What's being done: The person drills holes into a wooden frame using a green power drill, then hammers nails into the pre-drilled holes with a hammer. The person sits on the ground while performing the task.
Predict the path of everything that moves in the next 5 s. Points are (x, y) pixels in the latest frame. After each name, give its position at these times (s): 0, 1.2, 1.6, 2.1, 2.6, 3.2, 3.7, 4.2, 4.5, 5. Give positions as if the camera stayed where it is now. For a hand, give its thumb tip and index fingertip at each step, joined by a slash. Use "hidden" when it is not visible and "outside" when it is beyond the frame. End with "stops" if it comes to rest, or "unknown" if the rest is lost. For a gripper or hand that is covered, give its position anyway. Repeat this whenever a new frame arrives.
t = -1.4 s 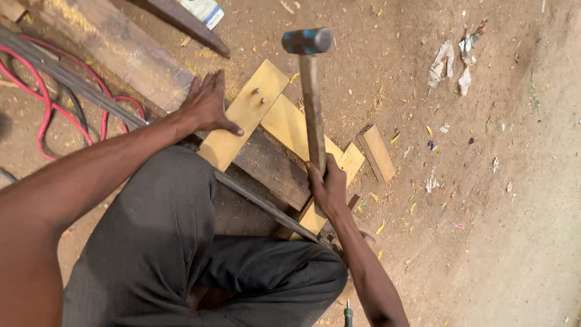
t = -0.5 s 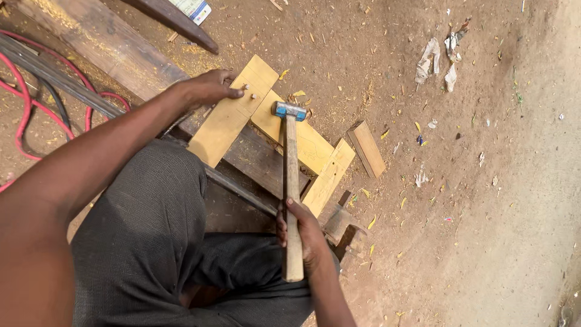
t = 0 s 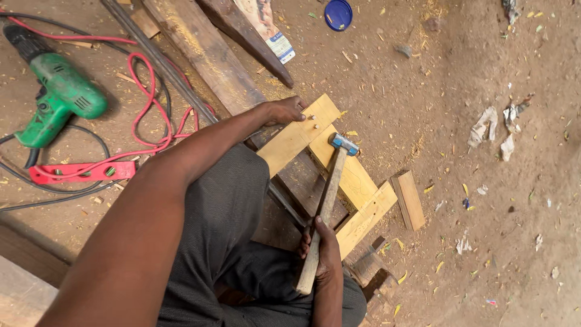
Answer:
blue-headed hammer with wooden handle: (329, 202) (506, 260) (341, 167) (333, 192) (332, 196) (329, 196) (317, 192) (320, 211) (317, 230) (390, 299)
small wooden peg: hidden hidden hidden hidden hidden hidden hidden hidden (360, 158) (363, 185)
left hand: (305, 119)/(305, 108) (297, 153)/(289, 94) (300, 148)/(300, 96) (306, 122)/(306, 102) (138, 87)/(139, 81) (127, 85)/(124, 76) unknown
right hand: (316, 217)/(308, 223) (437, 235)/(428, 212) (339, 200)/(336, 205) (328, 208)/(318, 214) (327, 208)/(318, 215) (322, 208)/(313, 214) (303, 214)/(293, 218) (304, 225)/(300, 219) (309, 231)/(300, 228) (352, 316)/(351, 317)

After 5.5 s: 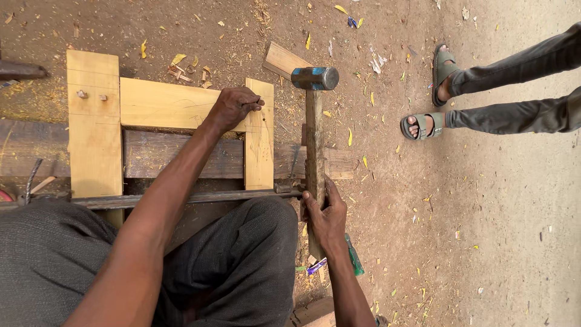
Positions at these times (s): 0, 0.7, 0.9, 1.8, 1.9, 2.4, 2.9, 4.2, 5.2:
blue-headed hammer with wooden handle: (314, 150) (312, 148) (297, 163) (284, 162) (277, 153) (285, 154) (314, 123) (298, 123) (226, 170)
left hand: (259, 106)/(262, 103) (261, 106)/(263, 106) (261, 108)/(263, 107) (220, 92)/(219, 90) (219, 92)/(218, 90) (216, 94)/(217, 87) (212, 94)/(210, 90) (209, 90)/(210, 82) (197, 86)/(199, 71)
right hand: (307, 194)/(316, 180) (303, 194)/(319, 170) (297, 198)/(312, 172) (287, 190)/(292, 179) (278, 184)/(288, 172) (285, 177)/(288, 177) (321, 142)/(325, 135) (316, 142)/(323, 140) (222, 167)/(213, 172)

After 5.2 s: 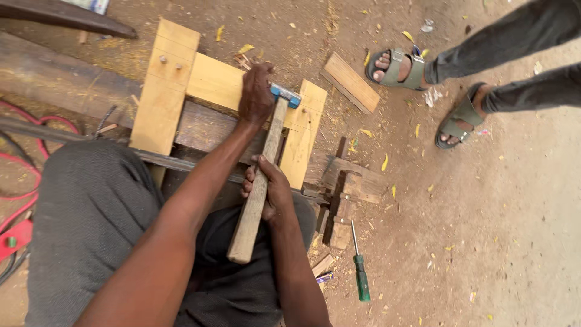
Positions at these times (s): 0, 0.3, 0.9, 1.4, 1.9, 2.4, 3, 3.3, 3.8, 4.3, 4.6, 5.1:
blue-headed hammer with wooden handle: (266, 163) (275, 160) (265, 167) (263, 163) (262, 163) (262, 158) (269, 167) (281, 174) (359, 217) (349, 205) (361, 186) (368, 182)
small wooden peg: hidden hidden hidden hidden hidden hidden outside (90, 102) (327, 129) (335, 122) (335, 124) (336, 127)
left hand: (263, 81)/(270, 69) (290, 78)/(282, 72) (18, 190)/(18, 186) (25, 185)/(15, 181) (36, 141)/(33, 133) (56, 120)/(41, 117) outside (83, 100)/(101, 100) (319, 122)/(318, 116) (324, 123)/(323, 122) (321, 123)/(326, 123) (321, 126)/(327, 124)
right hand: (264, 159)/(254, 161) (264, 156)/(259, 163) (260, 160)/(254, 167) (259, 156)/(255, 162) (257, 154)/(252, 161) (255, 151)/(250, 158) (263, 160)/(259, 164) (277, 179)/(266, 175) (335, 244)/(335, 241) (334, 230)/(329, 233) (340, 221)/(338, 224) (344, 221)/(343, 220)

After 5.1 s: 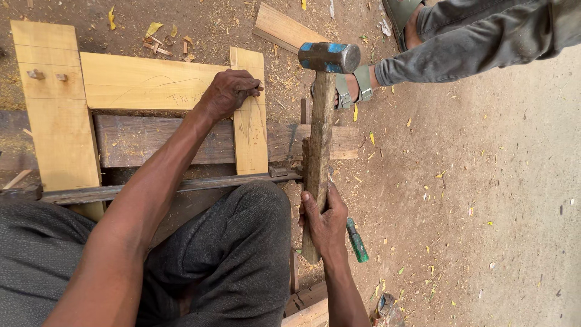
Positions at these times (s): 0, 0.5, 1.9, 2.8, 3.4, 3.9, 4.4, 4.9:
blue-headed hammer with wooden handle: (320, 141) (312, 140) (305, 163) (294, 164) (324, 114) (431, 86) (359, 75) (293, 101)
small wooden peg: (261, 88) (261, 88) (252, 100) stops
left hand: (254, 90)/(260, 86) (257, 89)/(262, 85) (255, 127)/(226, 68) (250, 141)/(222, 72) (246, 142)/(219, 73) (245, 141)/(216, 71) (246, 139)/(219, 69) (244, 137)/(219, 64)
right hand: (305, 193)/(306, 191) (299, 193)/(302, 193) (298, 198)/(299, 194) (294, 203)/(301, 184) (332, 137)/(338, 126) (363, 118)/(357, 112) (347, 111)/(348, 109) (314, 116)/(325, 111)

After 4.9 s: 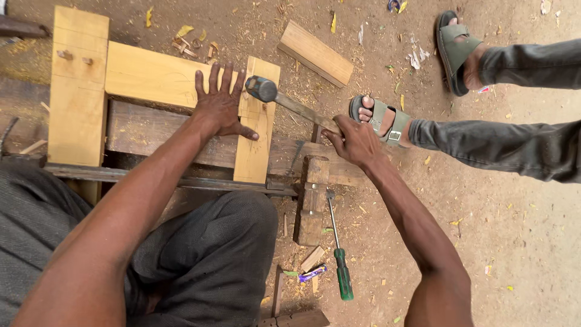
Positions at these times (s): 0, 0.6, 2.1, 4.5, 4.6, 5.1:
blue-headed hammer with wooden handle: (309, 114) (332, 118) (352, 115) stops
green-handled screwdriver: (339, 252) (339, 252) (339, 252) (339, 252) (339, 252) (351, 203)
long metal bar clamp: (189, 183) (189, 183) (189, 183) (189, 183) (189, 183) (244, 174)
left hand: (256, 143)/(241, 72) (258, 144)/(242, 73) (268, 139)/(251, 73) (264, 156)/(263, 125) (263, 159)/(261, 126) (231, 168)/(224, 154)
right hand: (327, 131)/(339, 127) (336, 141)/(346, 140) (339, 196)/(346, 178) (307, 239)/(316, 226) (309, 238)/(319, 223) (351, 215)/(357, 207)

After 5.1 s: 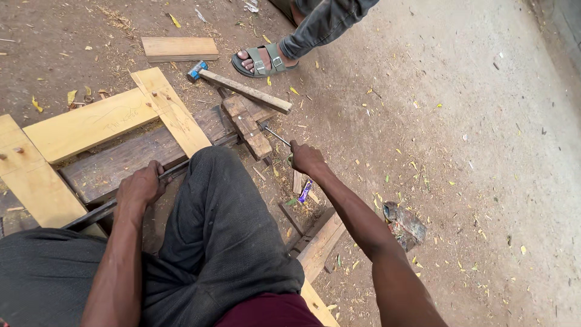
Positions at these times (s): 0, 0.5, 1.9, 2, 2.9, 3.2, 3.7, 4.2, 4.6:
green-handled screwdriver: (289, 145) (290, 149) (273, 171) (276, 190) stops
long metal bar clamp: (168, 174) (164, 173) (163, 178) (163, 181) (157, 182) (158, 182) (149, 185) (155, 181) (154, 181)
left hand: (172, 180)/(159, 174) (167, 177)/(153, 176) (150, 192)/(146, 177) (151, 194)/(147, 179) (159, 185)/(148, 183) (159, 187)/(148, 183) (154, 185)/(145, 182) stops
right hand: (293, 154)/(295, 146) (293, 160)/(296, 162) (276, 164)/(280, 157) (270, 143)/(272, 141) (259, 140)/(261, 137) (260, 129)/(262, 135) (255, 127)/(257, 133) (252, 132)/(255, 125) (258, 124)/(256, 123)

